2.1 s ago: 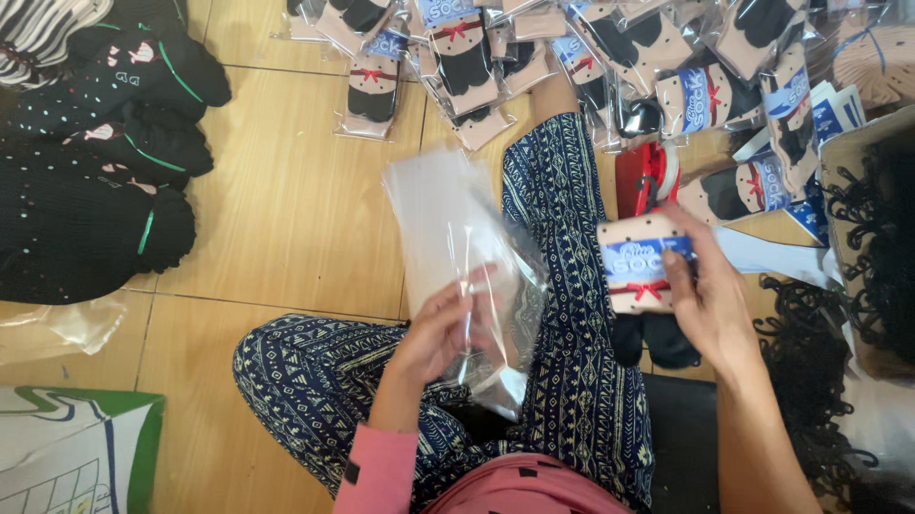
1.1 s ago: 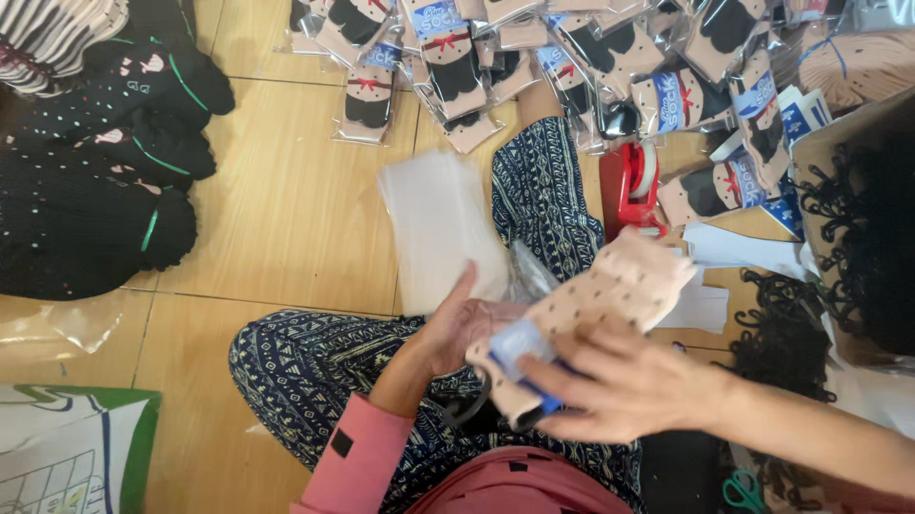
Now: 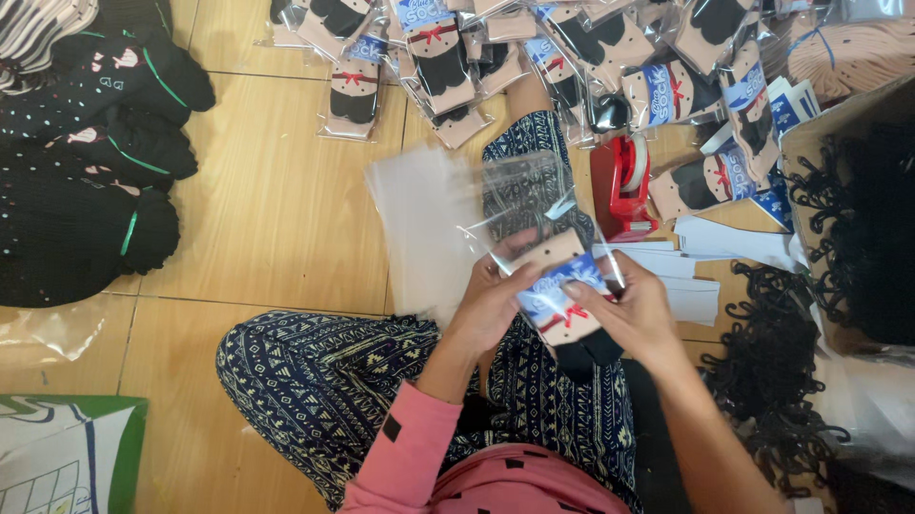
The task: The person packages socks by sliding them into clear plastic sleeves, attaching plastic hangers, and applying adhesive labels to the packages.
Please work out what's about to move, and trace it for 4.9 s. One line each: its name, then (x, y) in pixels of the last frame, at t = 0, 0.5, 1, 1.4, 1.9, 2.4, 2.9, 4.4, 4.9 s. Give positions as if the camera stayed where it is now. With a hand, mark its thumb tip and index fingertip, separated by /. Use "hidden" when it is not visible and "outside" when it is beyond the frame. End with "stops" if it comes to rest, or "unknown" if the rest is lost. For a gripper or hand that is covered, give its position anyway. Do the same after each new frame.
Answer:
beige dotted socks with blue label and hanger: (565, 300) (532, 273) (503, 267) (507, 262) (475, 250) (608, 344) (583, 340) (596, 193) (572, 231)
clear plastic sleeve: (532, 228) (512, 254) (469, 241) (492, 251) (475, 250) (604, 338) (580, 336) (596, 200) (572, 231)
left hand: (539, 274)/(535, 230) (527, 257)/(521, 251) (514, 269)/(496, 252) (541, 287)/(523, 257) (548, 312)/(528, 272) (562, 284)/(555, 246) (549, 289)/(537, 266) (561, 268)/(552, 252) (531, 276)/(517, 281)
right hand: (555, 283)/(575, 284) (559, 310)/(573, 298) (580, 330)/(576, 281) (558, 305)/(547, 297) (594, 340)/(568, 324) (598, 279)/(592, 262) (576, 275)/(571, 267) (634, 280)/(651, 269) (625, 214)/(644, 208)

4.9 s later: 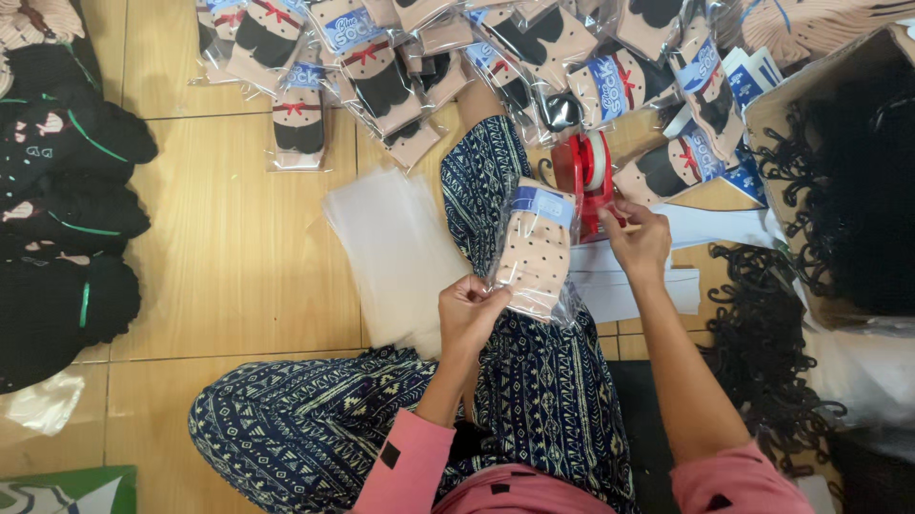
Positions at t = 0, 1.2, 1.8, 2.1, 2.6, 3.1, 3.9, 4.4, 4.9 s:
beige dotted socks with blue label and hanger: (536, 250) (533, 1) outside (512, 16) (484, 59) stops
clear plastic sleeve: (536, 250) (533, 1) outside (512, 16) (484, 59) stops
blue sticker sheet: hidden hidden (768, 47) (730, 154) (679, 299) (635, 236) (544, 306) (521, 297) (532, 321)
stack of blue sticker sheets: (746, 86) (742, 72) (787, 5) (751, 126) (691, 324) stops
left hand: (505, 294)/(491, 301) (504, 102)/(492, 53) (518, 85)/(543, 40) (517, 136)/(532, 94) (505, 265)/(507, 232) (561, 211)/(566, 200) (511, 247)/(496, 175) (485, 254)/(498, 239) (504, 258)/(508, 224)
right hand: (598, 213)/(617, 204) (746, 91)/(738, 60) outside unknown

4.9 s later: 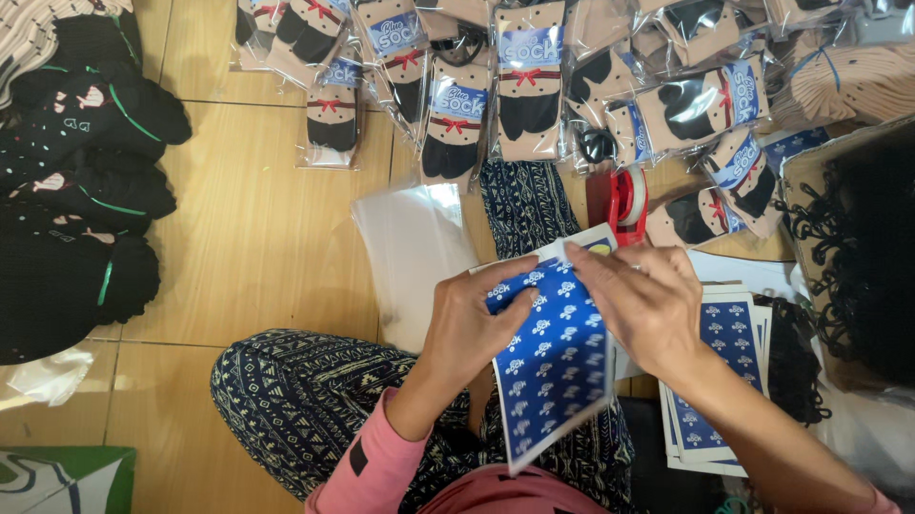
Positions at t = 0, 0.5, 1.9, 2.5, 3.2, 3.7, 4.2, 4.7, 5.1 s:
beige dotted socks with blue label and hanger: (529, 83) (529, 83) (494, 166) (340, 265) stops
clear plastic sleeve: (529, 83) (529, 83) (494, 166) (340, 265) stops
blue sticker sheet: (550, 357) (559, 354) (501, 335) stops
packaged beige socks: (455, 126) (455, 126) (455, 126) (455, 126) (464, 145) (490, 184) (463, 224) (424, 228) (390, 232)
packaged beige socks: (397, 64) (397, 64) (397, 64) (397, 64) (397, 64) (397, 64) (334, 74) (401, 198) (423, 257)
blue oval sticker: hidden hidden (532, 189) (504, 200) (474, 207) (478, 239) (458, 267) hidden hidden
blue oval sticker: hidden hidden (561, 157) (543, 182) (501, 160) (553, 119) (495, 189) (437, 257) (420, 287)
blue oval sticker: hidden hidden (578, 143) (558, 174) (511, 136) (575, 110) (549, 141) (429, 193) (476, 181)
left hand: (532, 294)/(540, 261) (518, 301)/(529, 257) (461, 178)/(462, 156) (401, 189)/(385, 157) (423, 170)/(422, 160) (446, 199)/(446, 179) (353, 117)/(332, 120) (358, 218)/(361, 190) (341, 183)/(333, 160)
right hand: (595, 272)/(573, 256) (550, 313)/(554, 268) (532, 212)/(580, 146) (498, 227)/(559, 179) (480, 196)/(515, 139) (512, 161)/(574, 113) (486, 195)/(552, 150) (426, 256)/(431, 196) (473, 238)/(490, 185)

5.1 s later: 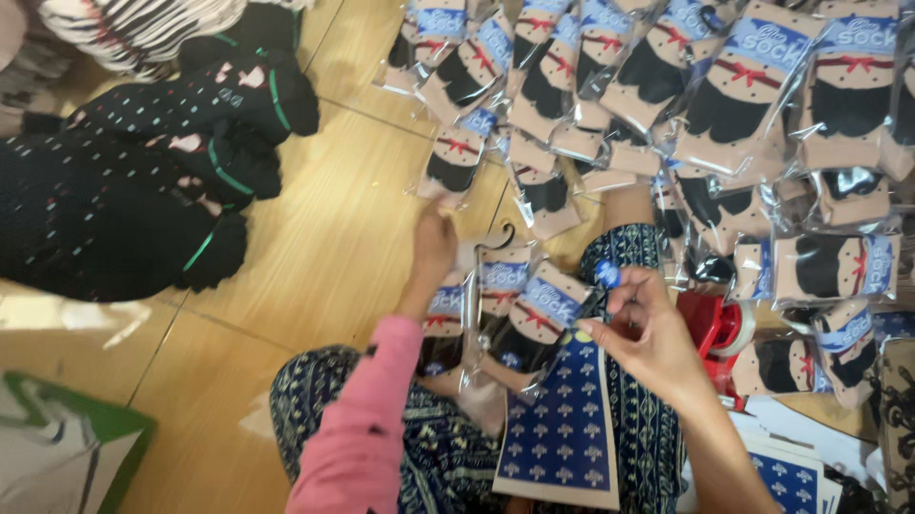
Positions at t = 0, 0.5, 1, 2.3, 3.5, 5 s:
beige dotted socks with blue label and hanger: (443, 328) (443, 328) (443, 328) (455, 327) (332, 203) (332, 203)
clear plastic sleeve: (443, 328) (443, 328) (443, 328) (455, 327) (332, 203) (332, 203)
blue sticker sheet: (560, 421) (560, 421) (560, 421) (560, 421) (541, 385) (603, 430)
packaged beige socks: (502, 293) (502, 293) hidden (490, 333) (362, 135) (362, 135)
packaged beige socks: (532, 328) (532, 328) hidden (506, 334) (395, 154) (395, 154)
packaged beige socks: (455, 157) (453, 195) (506, 312) (522, 319) (395, 202) (395, 202)
blue oval sticker: (608, 274) (553, 281) (507, 366) hidden hidden hidden
left hand: (445, 220)/(443, 196) (484, 245)/(459, 228) (482, 331)/(489, 336) (481, 337)/(461, 326) (458, 370)/(433, 339) (593, 417)/(604, 356)
right hand: (588, 328)/(620, 282) (558, 315)/(562, 293) (519, 367)/(521, 373) (538, 323)/(540, 298) (559, 345)/(585, 321) (677, 404)/(665, 374)

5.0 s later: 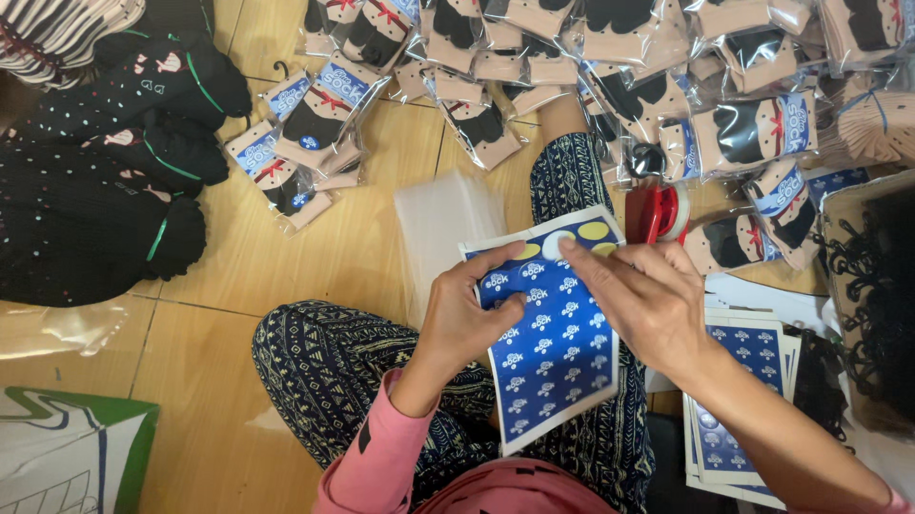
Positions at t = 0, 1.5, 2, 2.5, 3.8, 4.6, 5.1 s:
blue sticker sheet: (550, 326) (510, 349) stops
packaged beige socks: (476, 121) (498, 187) (442, 190) (390, 178) stops
packaged beige socks: hidden hidden hidden (434, 43) hidden (359, 229) (359, 229)
packaged beige socks: hidden hidden hidden hidden (427, 92) (444, 189) (353, 218)
blue oval sticker: hidden (526, 199) (438, 230) hidden hidden hidden hidden
blue oval sticker: hidden (529, 190) (513, 186) (552, 201) hidden hidden hidden
blue oval sticker: hidden (549, 179) (538, 177) (579, 200) (547, 199) (454, 246) (359, 253)
blue oval sticker: hidden (566, 157) (579, 168) (591, 178) (554, 169) (482, 184) (471, 221)
left hand: (521, 302)/(523, 246) (489, 210)/(482, 186) (415, 201)/(412, 193) (454, 72)/(407, 57) (464, 112)/(430, 99) (425, 251)/(405, 201) (428, 205)/(440, 192)
right hand: (588, 270)/(568, 243) (540, 215)/(569, 161) (505, 229)/(543, 170) (561, 233)/(597, 188) (531, 210)/(559, 178) (473, 229)/(492, 182) (575, 119)/(583, 89)

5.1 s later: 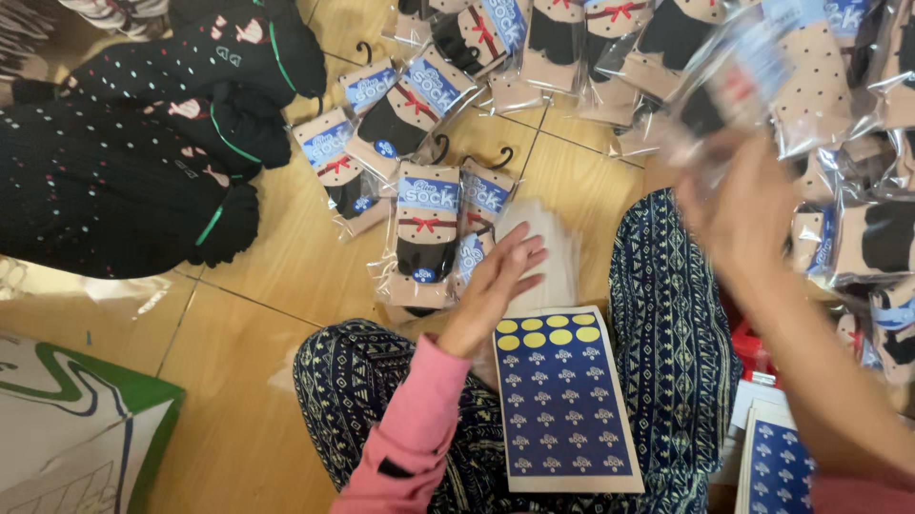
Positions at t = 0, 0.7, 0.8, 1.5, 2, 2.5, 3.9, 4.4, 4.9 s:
blue sticker sheet: (563, 397) (563, 397) (563, 397) (563, 397) (563, 397) (550, 387) (665, 441) (689, 452) (670, 414)
packaged beige socks: (483, 203) (483, 203) (483, 203) (483, 203) (483, 203) (463, 214) (474, 222) stops
packaged beige socks: (472, 260) (472, 260) (472, 260) (472, 260) (470, 278) (405, 221) stops
packaged beige socks: (425, 236) (425, 236) (425, 236) (425, 236) (417, 237) (355, 216) stops
packaged beige socks: (722, 100) (546, 333) (528, 317) (329, 150) (453, 193) (352, 150) stops
blue oval sticker: (569, 284) (541, 345) (527, 330) hidden hidden (360, 193) stops
left hand: (519, 250)/(524, 226) (524, 286)/(528, 256) (512, 278)/(513, 250) (318, 149)/(326, 137) (452, 301)/(483, 241) (482, 285)/(485, 246) (624, 404)/(613, 311) (615, 377)/(615, 325) (622, 387)/(630, 323)
right hand: (699, 176)/(721, 145) (555, 343)/(555, 343) (558, 325)/(568, 320) outside (550, 296)/(581, 274) (547, 287)/(584, 269) (686, 402)/(700, 332) (736, 366)/(723, 366) (685, 389)/(683, 363)

